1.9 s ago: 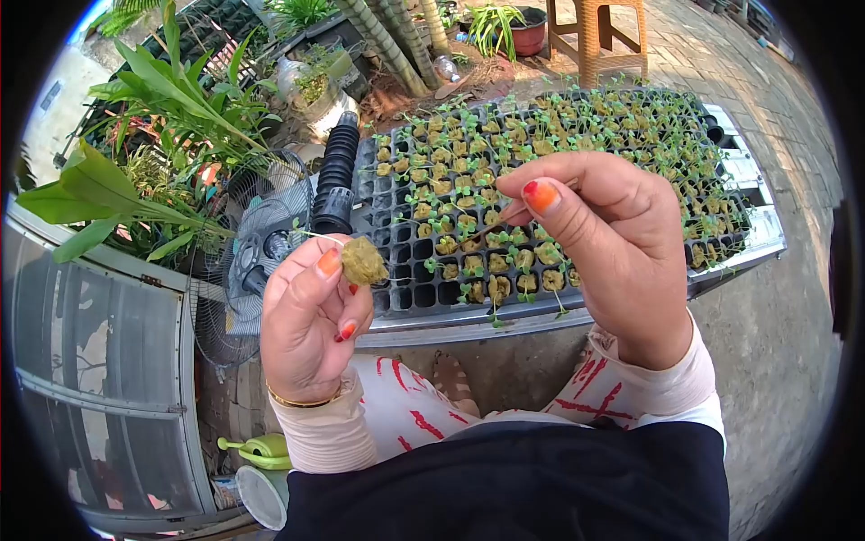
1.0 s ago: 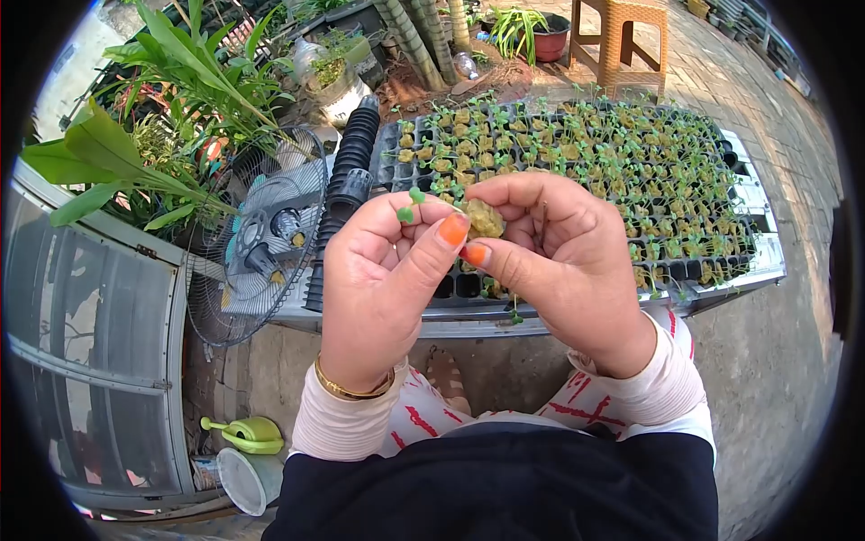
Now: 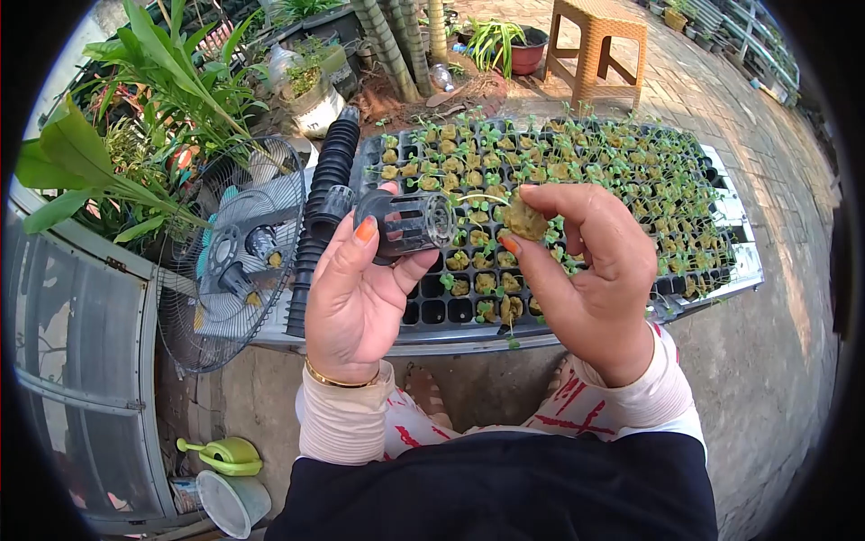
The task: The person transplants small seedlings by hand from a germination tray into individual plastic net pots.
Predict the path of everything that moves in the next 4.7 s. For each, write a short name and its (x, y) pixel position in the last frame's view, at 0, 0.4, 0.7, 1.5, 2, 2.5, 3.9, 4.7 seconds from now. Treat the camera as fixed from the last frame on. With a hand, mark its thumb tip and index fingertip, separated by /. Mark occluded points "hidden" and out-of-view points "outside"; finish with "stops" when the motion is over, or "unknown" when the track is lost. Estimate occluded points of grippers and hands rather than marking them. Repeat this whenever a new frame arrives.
seedling in a rockwool cube: (526, 218) (507, 228) (492, 237) (486, 247) (492, 249) (491, 248) (498, 250) (486, 261)
black plastic net pot: (406, 223) (403, 224) (414, 230) (432, 243) (440, 247) stops
left hand: (354, 224)/(386, 183) (357, 225)/(386, 188) (377, 236)/(389, 194) (402, 248)/(411, 204) (410, 253)/(414, 208) (413, 258)/(413, 206) (431, 262)/(416, 207) (414, 251)/(423, 211)
right hand: (528, 240)/(535, 199) (512, 247)/(512, 207) (509, 254)/(501, 216) (493, 273)/(489, 232) (496, 274)/(495, 246) (494, 266)/(492, 237) (502, 267)/(497, 200) (506, 271)/(494, 252)

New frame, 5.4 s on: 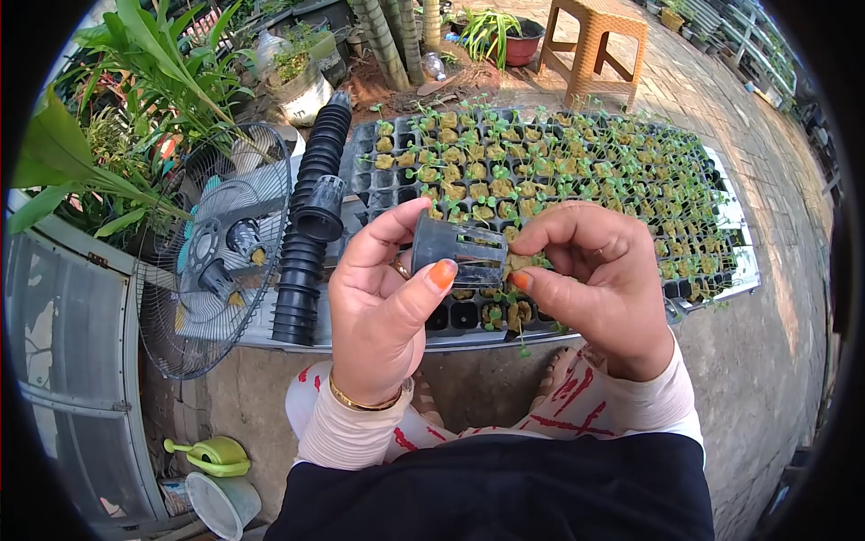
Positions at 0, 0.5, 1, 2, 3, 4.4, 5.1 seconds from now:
seedling in a rockwool cube: (522, 261) (505, 260) (518, 262) (503, 288) (486, 279) (483, 253) (491, 267)
black plastic net pot: (459, 253) (451, 252) (460, 259) (492, 300) (550, 254) (549, 248) (545, 234)
left hand: (432, 263)/(416, 197) (428, 261)/(416, 201) (452, 296)/(409, 193) (503, 339)/(449, 217) (490, 310)/(473, 259) (484, 273)/(467, 212) (492, 286)/(473, 247)
right hand: (523, 282)/(521, 253) (517, 269)/(515, 254) (528, 283)/(524, 252) (512, 318)/(490, 235) (537, 322)/(545, 176) (528, 277)/(556, 186) (535, 288)/(544, 179)

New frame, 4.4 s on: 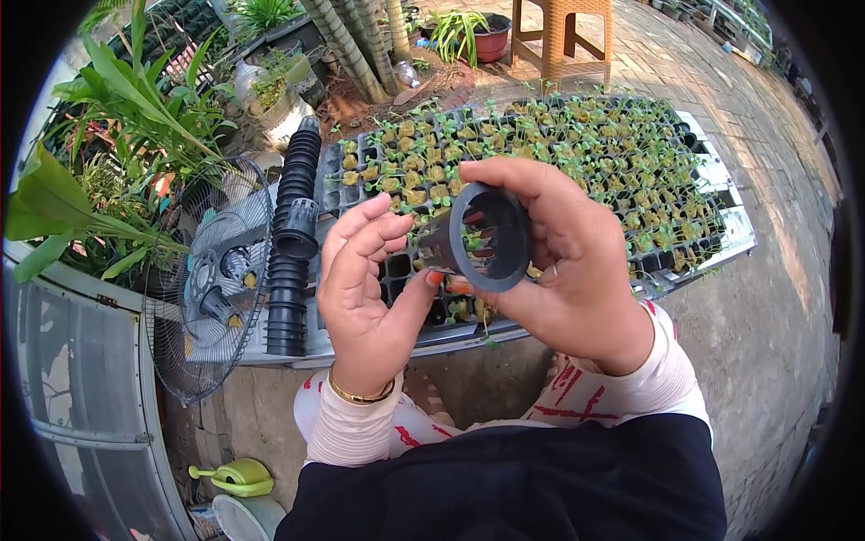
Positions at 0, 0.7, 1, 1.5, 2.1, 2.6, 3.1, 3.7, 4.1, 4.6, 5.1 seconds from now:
seedling in a rockwool cube: (422, 252) (436, 263) (436, 263) (430, 237) (452, 244) (407, 234) (417, 241) (423, 243) (419, 241) (327, 261) (224, 244)
black plastic net pot: (476, 238) (478, 223) (476, 224) (479, 224) (450, 254) (415, 250) (426, 253) (432, 256) (424, 250) (287, 233) (204, 230)
thin wooden stick: hidden hidden hidden hidden hidden hidden (506, 275) (442, 260) (489, 245) hidden hidden
left hand: (436, 270)/(407, 215) (439, 281)/(411, 248) (445, 279)/(417, 247) (438, 272)/(407, 216) (455, 304)/(410, 217) (421, 283)/(375, 224) (422, 282)/(390, 228) (426, 282)/(395, 226) (427, 282)/(389, 222) (271, 253)/(273, 215) (179, 229)/(199, 222)
right hand: (466, 269)/(468, 177) (463, 277)/(470, 172) (458, 270)/(469, 174) (461, 265)/(482, 159) (487, 270)/(444, 198) (556, 225)/(516, 199) (578, 269)/(548, 248) (476, 281)/(469, 272) (527, 289)/(515, 255) (307, 200)/(313, 191) (215, 243)/(211, 191)

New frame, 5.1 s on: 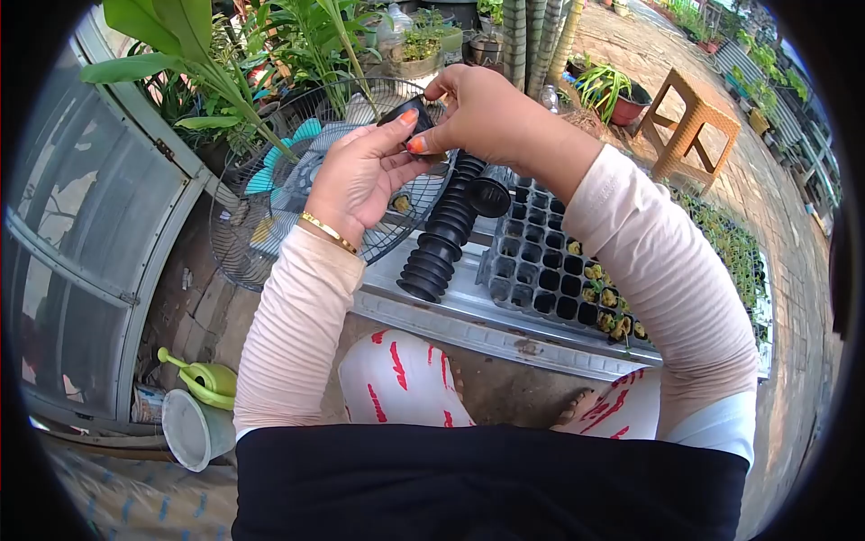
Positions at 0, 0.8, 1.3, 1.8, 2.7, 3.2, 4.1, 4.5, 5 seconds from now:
seedling in a rockwool cube: (432, 156) (424, 167) (420, 173) stops
black plastic net pot: (412, 130) (408, 146) (406, 154) stops
thin wooden stick: hidden hidden (659, 248) (634, 285) (600, 282) (614, 282) hidden hidden hidden
seedling in a rockwool cube: (591, 292) (591, 292) (591, 292) (591, 292) (591, 292) (594, 291) (618, 284) (653, 291) (673, 264)
left hand: (401, 111)/(418, 119) (417, 138)/(417, 136) (550, 262)/(555, 239) (570, 297)/(580, 278) (575, 304)/(583, 281) (576, 302)/(583, 283) (610, 274)/(611, 271) (605, 249)/(594, 238) (506, 200)/(481, 170)
right hand: (425, 150)/(436, 101) (429, 113)/(449, 113) (687, 229)/(671, 227) (653, 287)/(652, 283) (612, 273)/(608, 273) (626, 266)/(621, 265) (652, 315)/(666, 280) (654, 303)/(666, 288) (673, 278)/(682, 264)

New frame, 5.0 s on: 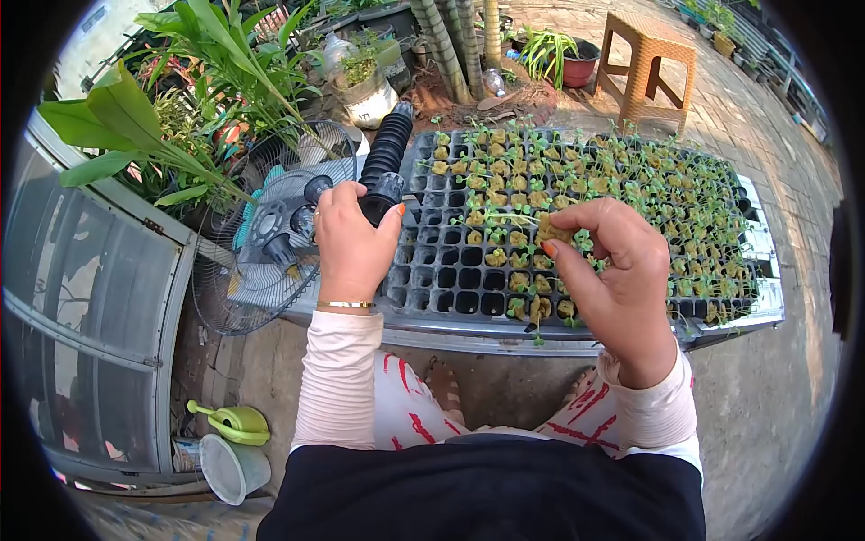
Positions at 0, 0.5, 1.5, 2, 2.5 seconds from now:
seedling in a rockwool cube: (553, 230) (556, 226) (563, 235) (540, 254) (531, 261)
black plastic net pot: (380, 203) (380, 211) (450, 236) (464, 250) (479, 260)
left hand: (393, 211)/(360, 192) (395, 223)/(365, 201) (415, 240)/(437, 191) (430, 251)/(448, 198) (454, 270)/(473, 211)
right hand: (563, 246)/(562, 228) (564, 242)/(567, 224) (577, 254)/(579, 234) (552, 269)/(548, 246) (544, 275)/(548, 259)

